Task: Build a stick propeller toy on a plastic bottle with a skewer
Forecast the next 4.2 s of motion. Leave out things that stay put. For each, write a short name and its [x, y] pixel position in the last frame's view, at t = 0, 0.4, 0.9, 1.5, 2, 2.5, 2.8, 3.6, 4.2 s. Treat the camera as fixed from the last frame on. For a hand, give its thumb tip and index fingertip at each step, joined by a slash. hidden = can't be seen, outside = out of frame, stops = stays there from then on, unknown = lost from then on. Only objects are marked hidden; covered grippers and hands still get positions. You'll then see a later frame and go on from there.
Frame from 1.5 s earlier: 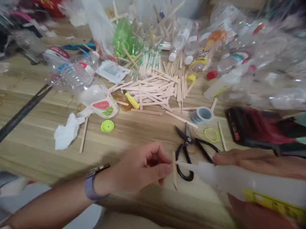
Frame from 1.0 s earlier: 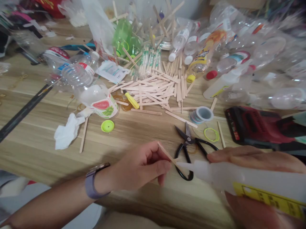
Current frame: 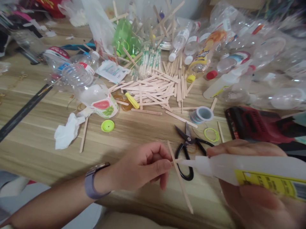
white glue bottle with yellow label: [251, 173] [256, 175] [254, 176] [256, 168] [252, 167] stops
left hand: [175, 162]/[167, 167] [174, 164]/[167, 164] [175, 163]/[166, 165] [175, 159]/[168, 170] [176, 161]/[169, 172] [177, 163]/[169, 171] [177, 165]/[169, 171] [177, 170]/[168, 169] [176, 169]/[166, 170]
right hand: [240, 182]/[230, 153] [260, 197]/[237, 155] [251, 196]/[227, 158] [260, 177]/[232, 149] [261, 181]/[231, 148] [257, 183]/[231, 150] [260, 186]/[231, 150] [258, 179]/[230, 149] [257, 178]/[227, 150]

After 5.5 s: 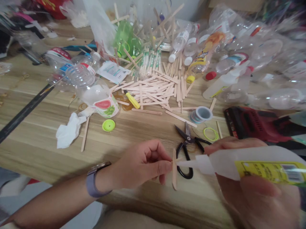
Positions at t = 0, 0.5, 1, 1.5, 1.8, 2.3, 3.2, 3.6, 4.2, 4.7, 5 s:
white glue bottle with yellow label: [249, 164] [248, 161] [251, 160] [241, 156] [226, 149] [226, 141] [227, 143] [223, 149] [221, 152] [227, 142] [224, 143]
wooden stick propeller on a skewer: [174, 165] [173, 166] [174, 160] [174, 161] [172, 161] [173, 158] [169, 150] [156, 140] [156, 140] [156, 141] [158, 142]
left hand: [175, 164]/[167, 165] [177, 166]/[166, 165] [177, 163]/[165, 164] [177, 164]/[166, 165] [175, 166]/[166, 167] [174, 158]/[166, 160] [172, 150]/[165, 156] [173, 157]/[172, 156] [167, 158]/[161, 161] [165, 156]/[166, 161] [167, 157]/[171, 160]
right hand: [250, 173]/[223, 149] [248, 170]/[225, 145] [256, 170]/[229, 146] [255, 169]/[222, 144] [238, 161]/[208, 148] [257, 138]/[213, 133] [249, 142]/[213, 133] [226, 153]/[209, 139] [224, 159]/[207, 141] [256, 141]/[220, 132] [242, 142]/[213, 132]

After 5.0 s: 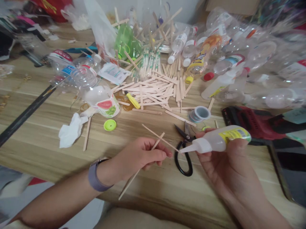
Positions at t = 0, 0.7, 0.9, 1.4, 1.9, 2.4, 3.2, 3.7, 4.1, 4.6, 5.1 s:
white glue bottle with yellow label: [221, 140] [218, 140] [222, 135] [210, 141] [214, 147] [228, 144] [219, 144] [222, 150] [224, 149] [221, 146] [225, 145]
wooden stick propeller on a skewer: [158, 141] [156, 140] [156, 139] [157, 140] [156, 140] [164, 148] [168, 156] [169, 159] [169, 158] [170, 161] [171, 160]
left hand: [167, 155]/[171, 157] [166, 157]/[162, 159] [167, 154]/[163, 158] [172, 156]/[174, 155] [167, 157]/[163, 160] [172, 168]/[168, 170] [170, 166]/[169, 180] [171, 169]/[168, 184] [169, 168]/[167, 183] [171, 173]/[167, 188] [171, 172]/[168, 186]
right hand: [237, 138]/[211, 130] [232, 140]/[207, 131] [248, 129]/[212, 127] [218, 140]/[200, 134] [222, 153]/[204, 138] [234, 146]/[217, 133] [221, 146]/[205, 135] [222, 156]/[207, 141] [228, 156]/[210, 140] [225, 147]/[207, 138] [238, 149]/[211, 137]

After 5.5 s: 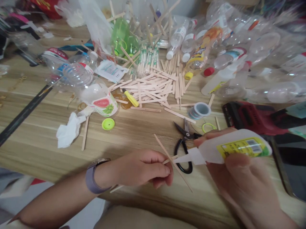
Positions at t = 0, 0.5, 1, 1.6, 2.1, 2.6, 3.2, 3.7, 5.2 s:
white glue bottle with yellow label: [229, 147] [238, 149] [241, 153] [224, 143] [223, 145] [226, 144] [233, 148] [232, 148] [170, 113]
wooden stick propeller on a skewer: [170, 159] [170, 159] [170, 158] [170, 160] [170, 162] [170, 161] [171, 161] [170, 159] [137, 138]
left hand: [170, 171]/[167, 185] [169, 171]/[167, 186] [169, 170]/[167, 186] [172, 175]/[167, 187] [169, 174]/[167, 188] [169, 173]/[167, 187] [170, 175]/[167, 187] [171, 169]/[167, 185] [154, 136]/[140, 151]
right hand: [235, 155]/[212, 138] [241, 157]/[219, 138] [245, 162]/[221, 141] [232, 147]/[210, 136] [234, 148]/[212, 135] [240, 148]/[215, 137] [242, 157]/[213, 138] [232, 158]/[213, 138] [162, 122]/[167, 113]

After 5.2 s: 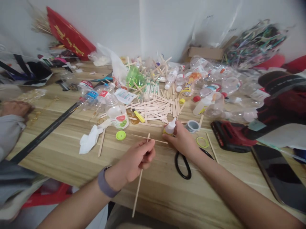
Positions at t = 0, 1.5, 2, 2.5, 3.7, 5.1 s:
wooden stick propeller on a skewer: [147, 141] hidden hidden hidden [153, 125] [158, 143]
left hand: [159, 139]/[149, 153] [124, 140]/[124, 155] [116, 136]/[112, 146] [105, 129]/[103, 135] [150, 130]/[153, 139] [154, 142]/[157, 157]

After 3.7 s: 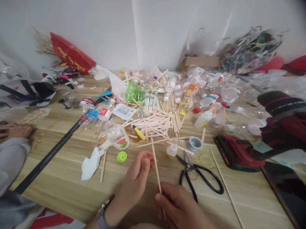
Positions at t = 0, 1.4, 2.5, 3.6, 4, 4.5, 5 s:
wooden stick propeller on a skewer: [153, 146] [158, 175] [168, 190] [170, 205] [170, 209] [168, 195] [168, 188]
flat wooden craft stick: hidden [160, 163] [166, 177] [170, 194] [170, 198] [169, 185] [170, 172]
left hand: [149, 157]/[153, 164] [154, 175]/[159, 191] [164, 188]/[171, 203] [167, 195]/[171, 221] [168, 199]/[169, 226] [166, 195]/[167, 212] [168, 186]/[165, 208]
right hand: [152, 193]/[158, 209] [174, 170]/[176, 174] [174, 180]/[177, 198] [176, 191]/[183, 216] [177, 194]/[186, 220] [176, 188]/[185, 211] [182, 177]/[173, 182]

